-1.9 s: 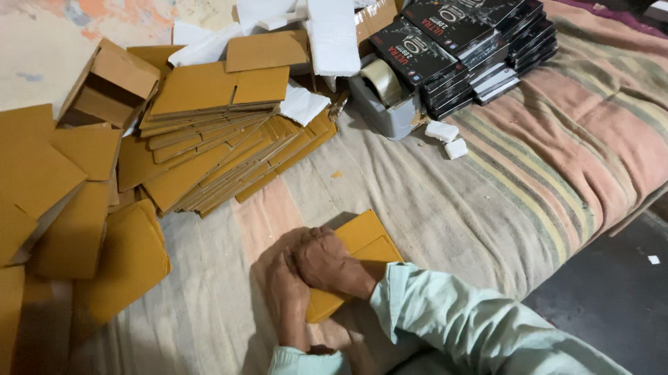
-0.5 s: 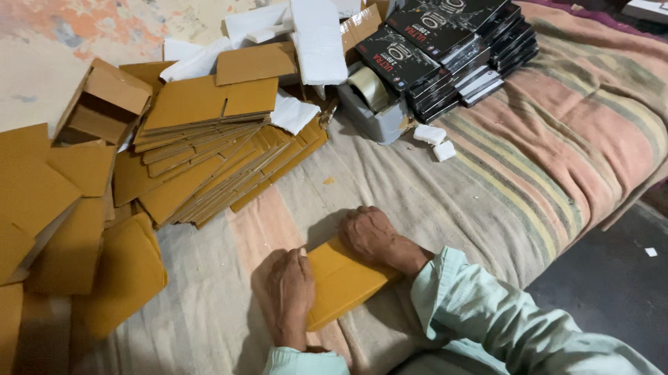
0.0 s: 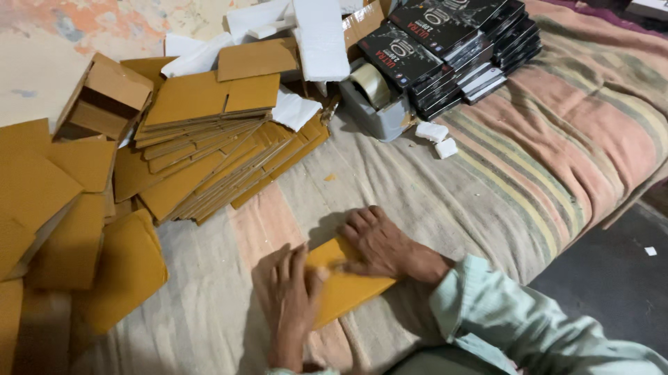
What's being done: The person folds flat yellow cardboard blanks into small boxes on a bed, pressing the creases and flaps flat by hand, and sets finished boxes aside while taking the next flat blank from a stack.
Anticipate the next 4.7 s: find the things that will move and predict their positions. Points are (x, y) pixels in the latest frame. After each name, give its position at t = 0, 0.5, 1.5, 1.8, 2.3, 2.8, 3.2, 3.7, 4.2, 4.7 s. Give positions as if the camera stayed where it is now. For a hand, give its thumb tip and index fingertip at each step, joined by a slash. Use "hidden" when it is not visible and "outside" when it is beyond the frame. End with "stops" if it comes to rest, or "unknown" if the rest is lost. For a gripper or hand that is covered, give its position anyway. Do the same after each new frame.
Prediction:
left hand: (317, 275)/(302, 246) (339, 322)/(299, 268) (350, 317)/(314, 270) (315, 282)/(290, 260) (337, 244)/(328, 245) (304, 244)/(297, 249) (312, 260)/(296, 244) (304, 264)/(278, 248) (293, 276)/(264, 261) (297, 274)/(268, 257)
right hand: (342, 271)/(342, 230) (373, 308)/(344, 239) (364, 308)/(348, 248) (361, 261)/(365, 222) (347, 251)/(347, 220) (333, 240)/(345, 229) (327, 252)/(328, 217) (348, 240)/(351, 202) (357, 234)/(360, 196) (357, 233)/(362, 196)

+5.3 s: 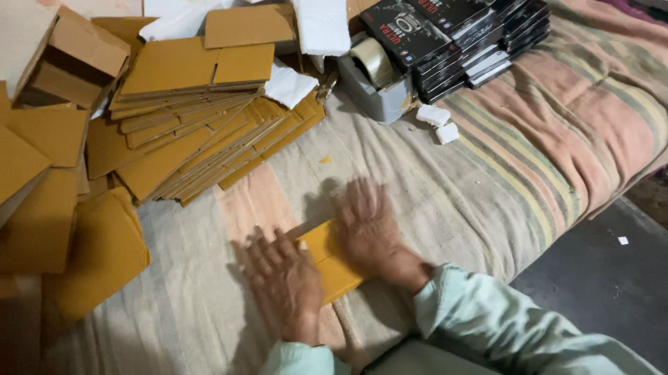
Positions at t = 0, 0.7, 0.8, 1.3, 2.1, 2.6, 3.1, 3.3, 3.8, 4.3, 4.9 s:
small yellow cardboard box: (328, 259) (330, 258) (328, 259) (337, 257) (330, 252) (338, 275) (335, 266) (339, 265) (335, 262) (332, 270) (352, 258)
left hand: (303, 248)/(275, 230) (287, 261)/(256, 245) (295, 255)/(267, 236) (314, 242)/(299, 227) (309, 259)/(273, 253) (310, 282)/(281, 260) (335, 316)/(299, 278) (312, 307)/(296, 279) (289, 336)/(250, 292) (311, 310)/(280, 279) (312, 295)/(292, 270)
right hand: (331, 230)/(334, 191) (352, 213)/(359, 174) (345, 220)/(348, 180) (323, 243)/(323, 220) (345, 225)/(362, 188) (365, 265)/(361, 210) (382, 296)/(367, 261) (385, 266)/(382, 229) (275, 321)/(253, 272) (329, 252)/(333, 209) (381, 240)/(365, 217)

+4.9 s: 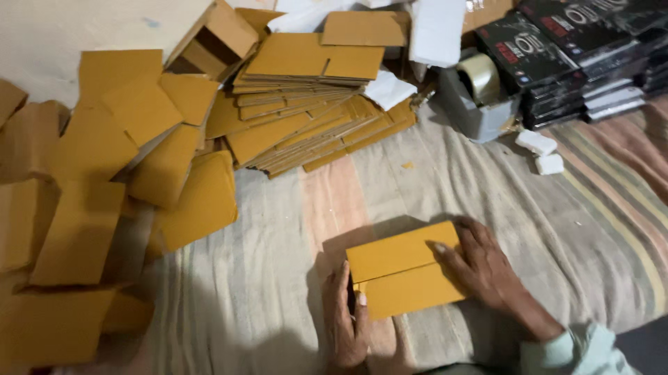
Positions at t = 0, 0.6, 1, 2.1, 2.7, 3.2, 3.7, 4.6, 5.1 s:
yellow cardboard box blank: (195, 204) (195, 204) (195, 204) (390, 194) (390, 263) (375, 226) (388, 221) (391, 241) (397, 251)
left hand: (360, 295)/(345, 265) (304, 292)/(301, 252) (234, 244)/(250, 227) (341, 228)/(307, 214) (279, 285)/(309, 248) (285, 249)/(280, 226) (369, 287)/(319, 236) (358, 262)/(314, 216) (320, 273)/(331, 235)
right hand: (441, 260)/(430, 232) (291, 321)/(272, 285) (368, 301)/(352, 277) (430, 180)/(453, 156) (493, 231)/(443, 213) (454, 270)/(436, 252) (414, 247)/(427, 226) (444, 245)/(458, 198) (327, 290)/(335, 233)

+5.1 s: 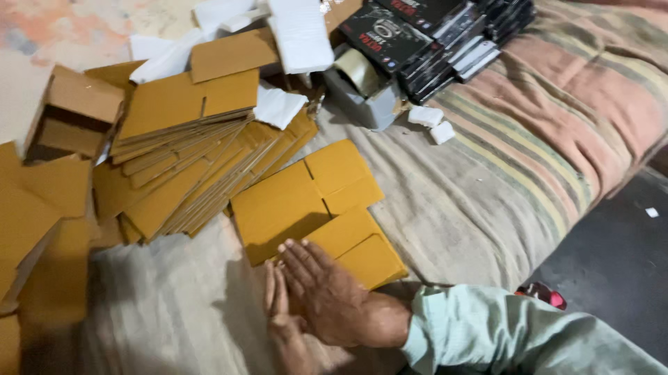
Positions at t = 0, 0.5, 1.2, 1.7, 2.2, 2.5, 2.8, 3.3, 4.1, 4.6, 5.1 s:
yellow cardboard box blank: (342, 260) (329, 269) (331, 274) (343, 267) (339, 269) (339, 259) (336, 263) (338, 264) (345, 262) (345, 272) (345, 273)
left hand: (276, 313)/(278, 266) (296, 304)/(287, 270) (303, 338)/(287, 290) (304, 339)/(284, 295) (343, 247)/(322, 220) (333, 253)/(306, 230) (314, 253)/(286, 235) (306, 260)/(281, 240) (309, 260)/(292, 242) (308, 293)/(299, 282) (346, 324)/(315, 286)
right hand: (293, 322)/(282, 263) (357, 248)/(359, 205) (344, 252)/(343, 205) (305, 300)/(289, 255) (356, 251)/(348, 205) (365, 240)/(356, 203) (371, 243)/(358, 203) (371, 240)/(359, 201) (314, 270)/(302, 232) (372, 243)/(376, 217) (396, 293)/(366, 243)

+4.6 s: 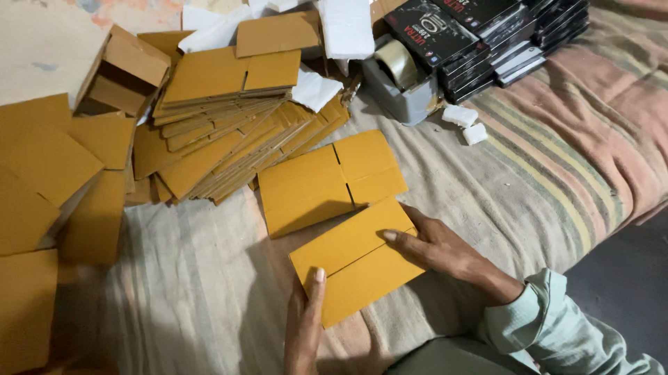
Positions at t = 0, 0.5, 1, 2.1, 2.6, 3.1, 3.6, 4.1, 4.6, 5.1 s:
left hand: (318, 274)/(310, 264) (352, 310)/(326, 269) (330, 275)/(308, 257) (294, 309)/(287, 251) (299, 277)/(293, 250) (334, 228)/(328, 232) (327, 230)/(317, 240) (369, 294)/(338, 251) (363, 297)/(320, 254) (361, 297)/(314, 257)
right hand: (388, 234)/(394, 211) (405, 287)/(381, 235) (379, 233)/(387, 187) (301, 273)/(306, 222) (356, 240)/(361, 198) (337, 235)/(349, 227) (337, 226)/(354, 215) (376, 292)/(356, 230) (400, 276)/(385, 209) (397, 276)/(391, 215)

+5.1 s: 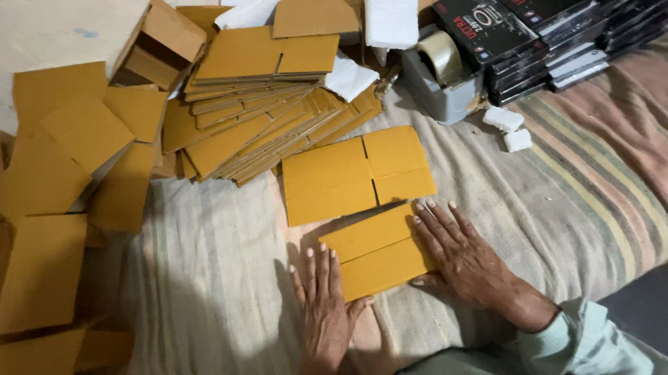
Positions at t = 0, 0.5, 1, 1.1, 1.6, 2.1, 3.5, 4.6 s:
yellow cardboard box blank: (378, 251) (372, 251) (363, 253) (364, 254) (364, 255) (368, 253) (368, 254) (371, 248)
left hand: (373, 296)/(329, 250) (369, 283)/(335, 247) (350, 224)/(342, 226) (351, 226)/(344, 223) (350, 228)/(343, 232) (358, 264)/(342, 239) (374, 295)/(346, 256) (345, 251)/(320, 230)
right hand: (413, 280)/(415, 217) (391, 270)/(398, 218) (353, 233)/(368, 225) (348, 236)/(353, 218) (354, 231)/(365, 225) (372, 260)/(385, 216) (390, 293)/(384, 234) (393, 227)/(402, 198)

